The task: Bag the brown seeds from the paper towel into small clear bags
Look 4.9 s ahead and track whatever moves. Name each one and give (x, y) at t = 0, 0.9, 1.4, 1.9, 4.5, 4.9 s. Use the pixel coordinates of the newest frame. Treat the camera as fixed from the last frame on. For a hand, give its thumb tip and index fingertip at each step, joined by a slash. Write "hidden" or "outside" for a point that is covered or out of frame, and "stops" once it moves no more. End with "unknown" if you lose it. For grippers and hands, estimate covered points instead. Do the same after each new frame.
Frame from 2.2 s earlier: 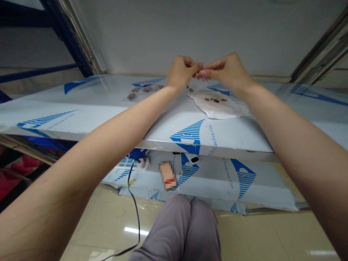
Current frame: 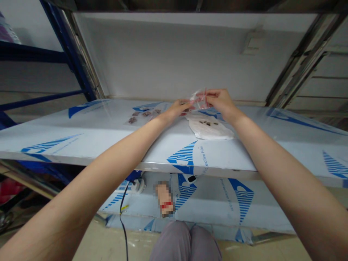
small clear plastic bag: (198, 102) (192, 107) (195, 104) (198, 101) (227, 110) hidden
small clear plastic bag: hidden hidden hidden hidden (166, 115) (184, 106)
left hand: (194, 101)/(193, 100) (189, 105)/(187, 100) (193, 113)/(191, 109) (191, 110)/(191, 113) (169, 114)/(167, 117) (188, 104)/(184, 108)
right hand: (199, 97)/(196, 96) (200, 111)/(199, 108) (205, 111)/(204, 109) (202, 111)/(200, 108) (221, 109)/(224, 112) (205, 101)/(202, 109)

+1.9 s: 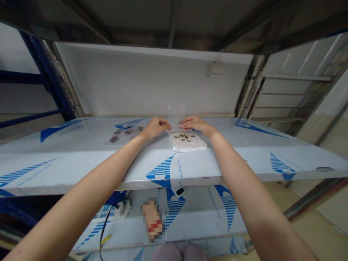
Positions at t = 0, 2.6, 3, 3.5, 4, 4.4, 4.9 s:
small clear plastic bag: (176, 118) (202, 124) hidden hidden hidden hidden hidden
small clear plastic bag: hidden (147, 132) (162, 124) (173, 130) (173, 129) (176, 122) (177, 119)
left hand: (170, 127)/(170, 129) (150, 131)/(148, 134) (166, 122)/(163, 126) (177, 128)/(173, 132) (170, 123)/(169, 127) (171, 115)/(166, 111) (170, 118)/(169, 115)
right hand: (179, 126)/(178, 124) (197, 124)/(200, 126) (181, 118)/(180, 125) (172, 126)/(173, 129) (178, 124)/(176, 128) (178, 118)/(173, 118) (182, 114)/(175, 115)

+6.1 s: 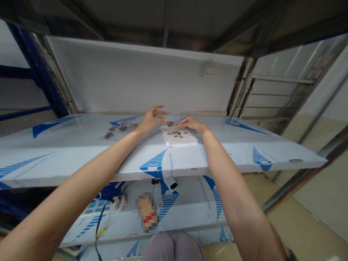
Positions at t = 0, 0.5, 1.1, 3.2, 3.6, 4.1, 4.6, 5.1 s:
small clear plastic bag: (172, 120) (171, 119) (171, 119) (193, 122) hidden hidden hidden hidden
small clear plastic bag: (109, 135) (109, 135) (109, 135) (112, 134) (125, 122) (166, 122) (170, 123) (170, 124)
left hand: (167, 120)/(163, 109) (167, 123)/(165, 119) (165, 123)/(165, 125) (109, 135)/(110, 138) (127, 119)/(124, 124) (169, 121)/(166, 124) (174, 125)/(170, 127) (172, 127)/(172, 129)
right hand: (177, 127)/(176, 127) (177, 126)/(176, 127) (175, 123)/(176, 125) (191, 120)/(194, 121) (183, 117)/(182, 121) (169, 115)/(168, 120) (169, 120)/(170, 123) (169, 123)/(169, 124)

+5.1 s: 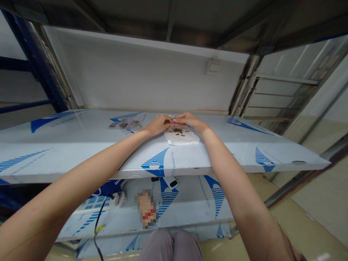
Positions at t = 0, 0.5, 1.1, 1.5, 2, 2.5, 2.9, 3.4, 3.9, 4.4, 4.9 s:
small clear plastic bag: (172, 122) (171, 122) (174, 123) (175, 122) (174, 122) (174, 113) (169, 115) (169, 115) (174, 117) stops
right hand: (171, 121)/(170, 122) (171, 122)/(170, 123) (175, 125)/(173, 124) (175, 122)/(172, 123) (172, 120)/(166, 119) (177, 108)/(171, 104) (179, 114)/(174, 112) (179, 123)/(178, 123) (180, 126)/(179, 125) (180, 123)/(178, 122) (178, 123)/(177, 124)

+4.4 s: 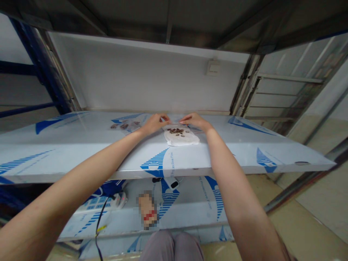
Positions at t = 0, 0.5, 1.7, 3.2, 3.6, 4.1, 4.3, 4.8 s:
small clear plastic bag: hidden hidden (133, 127) (136, 122) (171, 120) (174, 123) stops
left hand: (170, 123)/(169, 123) (170, 122)/(169, 126) (174, 123)/(173, 129) (138, 122)/(135, 124) (171, 122)/(167, 124) (175, 125)/(170, 126) (175, 122)/(171, 125) (172, 119)/(172, 121)

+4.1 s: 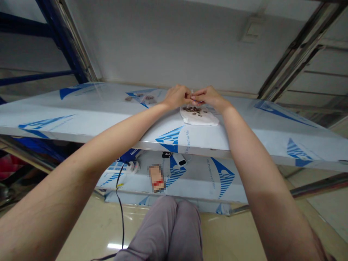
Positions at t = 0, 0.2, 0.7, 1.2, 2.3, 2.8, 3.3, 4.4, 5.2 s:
small clear plastic bag: (193, 99) (194, 98) (195, 98) (194, 97) (194, 91) (191, 83) (189, 87) (191, 90) (195, 85)
left hand: (194, 101)/(188, 103) (193, 99)/(188, 101) (191, 94)/(190, 98) (191, 94)/(189, 97) (187, 77)/(189, 78) (186, 87)/(186, 87) (184, 86)/(182, 80) (185, 99)/(184, 101) (190, 96)/(188, 100)
right hand: (188, 97)/(190, 99) (189, 96)/(190, 98) (193, 95)/(194, 95) (190, 94)/(187, 97) (190, 87)/(188, 89) (199, 79)/(196, 81) (196, 96)/(196, 97) (196, 100)/(194, 99) (192, 97)/(192, 99)

